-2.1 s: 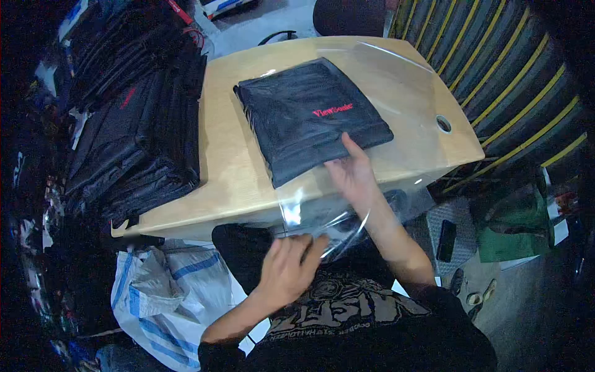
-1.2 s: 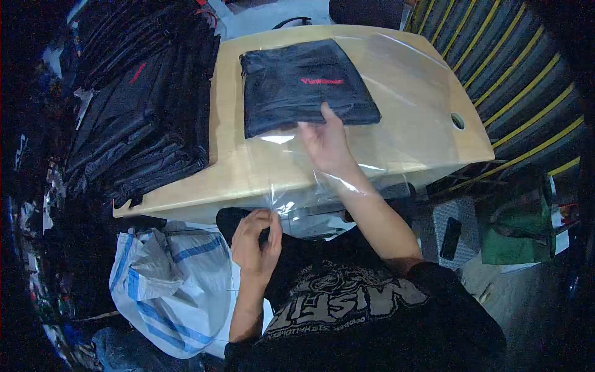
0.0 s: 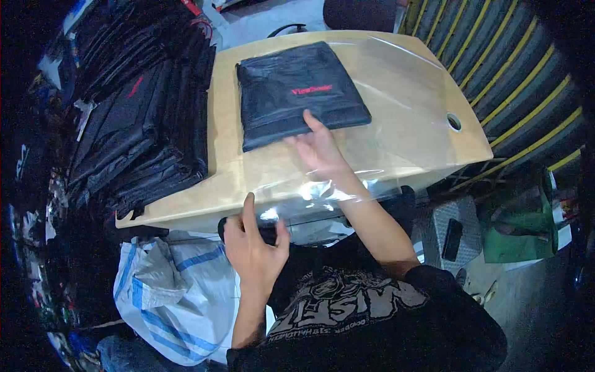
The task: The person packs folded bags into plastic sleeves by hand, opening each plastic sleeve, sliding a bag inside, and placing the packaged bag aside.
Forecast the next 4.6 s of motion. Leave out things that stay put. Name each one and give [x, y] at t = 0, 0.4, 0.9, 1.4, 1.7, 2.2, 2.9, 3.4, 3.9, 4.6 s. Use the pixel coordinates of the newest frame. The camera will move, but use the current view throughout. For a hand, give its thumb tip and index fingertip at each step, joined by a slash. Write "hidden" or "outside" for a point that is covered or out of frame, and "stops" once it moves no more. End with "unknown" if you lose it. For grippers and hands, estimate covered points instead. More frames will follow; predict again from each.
black folded ViewSonic bag: [299, 94] [301, 99] [301, 100] [309, 105] [301, 116] [299, 116] [302, 116] [307, 159] [307, 158] [307, 164]
clear plastic sleeve: [309, 135] [310, 135] [310, 136] [316, 138] [311, 144] [308, 143] [308, 142] [311, 175] stops
left hand: [272, 225]/[257, 196] [291, 228]/[291, 211] [285, 83]/[266, 69] [280, 47]/[267, 48] [286, 65]/[275, 60] [285, 61]/[273, 57] [265, 185]/[252, 166] [260, 246]/[264, 248] [259, 242]/[265, 243] [257, 255]/[259, 256]
right hand: [304, 112]/[291, 113] [334, 181]/[310, 180] [317, 83]/[323, 61] [304, 48]/[310, 40] [297, 63]/[306, 53] [300, 59]/[310, 50] [375, 154]/[375, 138] [387, 209]/[385, 216] [386, 207]/[379, 214] [403, 213]/[401, 217]

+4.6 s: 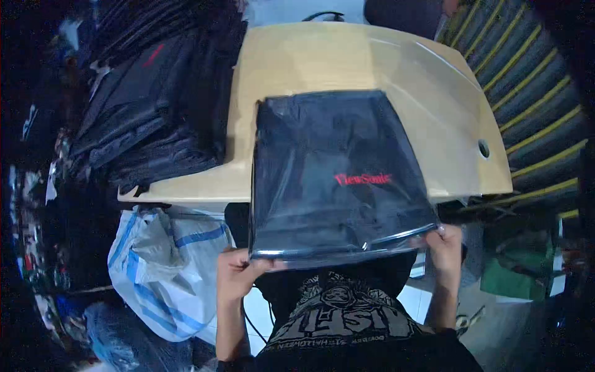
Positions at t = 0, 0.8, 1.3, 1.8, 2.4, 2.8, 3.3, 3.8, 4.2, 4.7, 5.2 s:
black folded ViewSonic bag: [337, 167] [156, 317] [251, 323] [217, 368] outside outside hidden hidden hidden hidden hidden
clear plastic sleeve: [337, 181] [165, 336] [234, 330] [216, 367] [216, 369] [216, 369] hidden hidden hidden hidden hidden
clear plastic sleeve: [435, 112] [435, 112] [435, 112] [435, 112] [435, 112] [435, 112] [427, 118] [427, 121] [436, 123] [465, 94] [535, 86]
left hand: [271, 261]/[272, 261] outside/[161, 369] [233, 342]/[235, 339] outside [236, 352]/[238, 354] [200, 283]/[203, 281] [382, 144]/[390, 136] [398, 128]/[412, 122] [436, 124]/[445, 105] [439, 180]/[448, 174] [471, 86]/[469, 65]
right hand: [424, 237]/[420, 240] [169, 239]/[175, 256] [282, 212]/[281, 214] [291, 206]/[291, 209] [313, 224]/[312, 224] [327, 241]/[324, 239] [432, 173]/[437, 162] [458, 147]/[458, 138] [470, 136]/[464, 135] [531, 107]/[522, 103] unknown

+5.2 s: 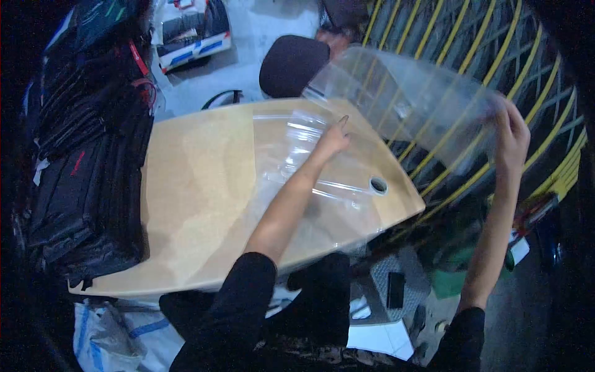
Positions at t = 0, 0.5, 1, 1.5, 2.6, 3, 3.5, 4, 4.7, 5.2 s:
clear plastic sleeve: [414, 102] [494, 182] [431, 176] [278, 162] [201, 194] [206, 196] [226, 194] [239, 205] [235, 187] [245, 177]
left hand: [347, 134]/[344, 114] [358, 207]/[393, 178] [296, 306]/[326, 250] [253, 303]/[215, 259] [213, 233]/[205, 235] [229, 237]/[225, 236] [206, 186]/[206, 194] [272, 242]/[268, 238] [284, 282]/[269, 258] [200, 129]/[193, 123]
right hand: [496, 104]/[489, 96] [536, 156]/[532, 146] [474, 139]/[454, 125] [279, 46]/[274, 42] [247, 237]/[234, 225] [253, 231]/[243, 219] [280, 245]/[269, 239] [243, 177]/[243, 166] [243, 77]/[236, 93] [238, 81]/[226, 96]

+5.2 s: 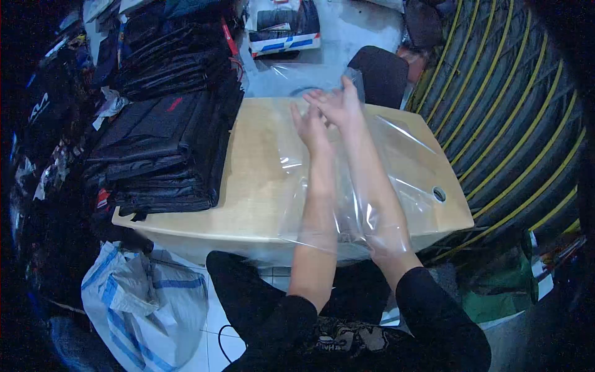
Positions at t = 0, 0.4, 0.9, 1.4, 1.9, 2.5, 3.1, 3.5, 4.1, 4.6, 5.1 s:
clear plastic sleeve: [333, 158] [324, 163] [307, 170] [296, 184] [312, 182] [317, 160] [295, 145] [254, 154] stops
black folded ViewSonic bag: [147, 126] [147, 126] [147, 126] [147, 126] [147, 126] [147, 126] [147, 126] [147, 126] [142, 132] [145, 141] [144, 183]
left hand: [310, 105]/[299, 100] [264, 100]/[268, 102] [249, 126]/[253, 119] [272, 127]/[265, 123] [264, 97]/[259, 104] [294, 115]/[297, 117] [269, 190]/[259, 172] [255, 221]/[257, 213] [112, 173]/[121, 175] [114, 156]/[110, 165] [107, 251]/[90, 232]
right hand: [344, 76]/[328, 86] [336, 84]/[345, 82] [303, 104]/[322, 89] [281, 110]/[308, 98] [313, 105]/[330, 91] [276, 158]/[317, 108] [313, 194]/[309, 169] [216, 182]/[207, 149] [159, 159]/[157, 149] [164, 186]/[155, 180] [176, 118]/[210, 60]

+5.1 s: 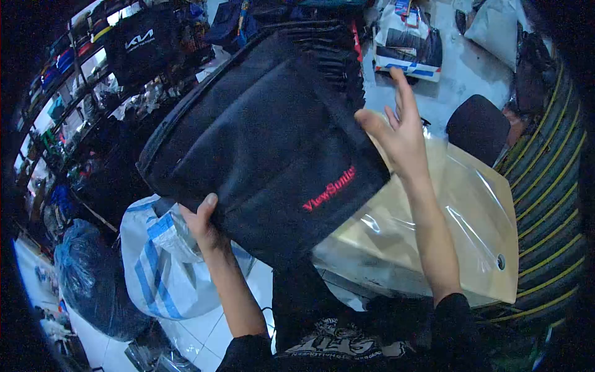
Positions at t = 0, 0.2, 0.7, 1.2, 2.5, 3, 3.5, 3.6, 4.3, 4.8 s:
clear plastic sleeve: [395, 200] [395, 200] [395, 200] [395, 200] [426, 190] [429, 188] [434, 189] [433, 186] [418, 181] [422, 186]
black folded ViewSonic bag: [265, 149] [289, 170] [330, 204] [331, 197] [442, 286] [413, 275] [432, 270] [430, 270] [403, 259] [400, 269]
left hand: [213, 196]/[193, 170] [228, 217]/[206, 182] [279, 213]/[263, 206] [337, 261]/[332, 261] [410, 212]/[410, 209] [427, 206]/[428, 203] [439, 215]/[444, 209] [438, 216]/[444, 211] [419, 228]/[421, 221] [400, 235]/[410, 229]
right hand: [358, 110]/[394, 73] [383, 176]/[366, 116] [392, 230]/[402, 197] [350, 285]/[384, 243] [445, 321]/[464, 285] [419, 280]/[440, 257] [427, 251]/[452, 229] [427, 243]/[443, 229] [446, 218]/[438, 227] [451, 236]/[442, 248]

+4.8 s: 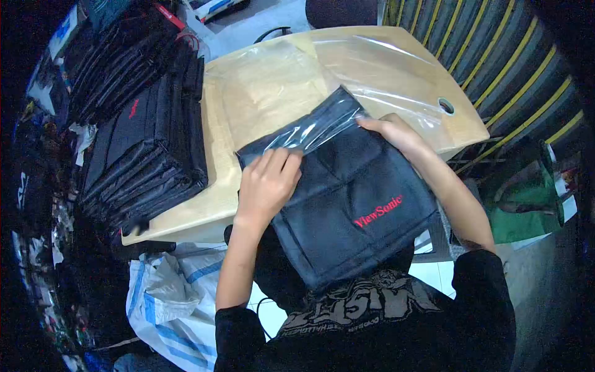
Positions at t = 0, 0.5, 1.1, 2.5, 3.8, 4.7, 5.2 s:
clear plastic sleeve: [279, 98] [278, 103] [275, 113] [293, 114] [296, 125] [310, 140] [316, 147]
black folded ViewSonic bag: [337, 186] [334, 189] [336, 186] [332, 152] [301, 130] [316, 135] [319, 143]
left hand: [293, 166]/[296, 154] [247, 180]/[243, 174] [252, 190]/[252, 180] [347, 142]/[348, 122] [310, 54]/[308, 46] [339, 93]/[355, 75] [346, 91]/[352, 78]
right hand: [360, 121]/[362, 137] [359, 126]/[368, 124] [354, 125]/[361, 126] [372, 170]/[367, 150] [334, 127]/[345, 78] [359, 104]/[367, 76] [364, 106]/[370, 83]

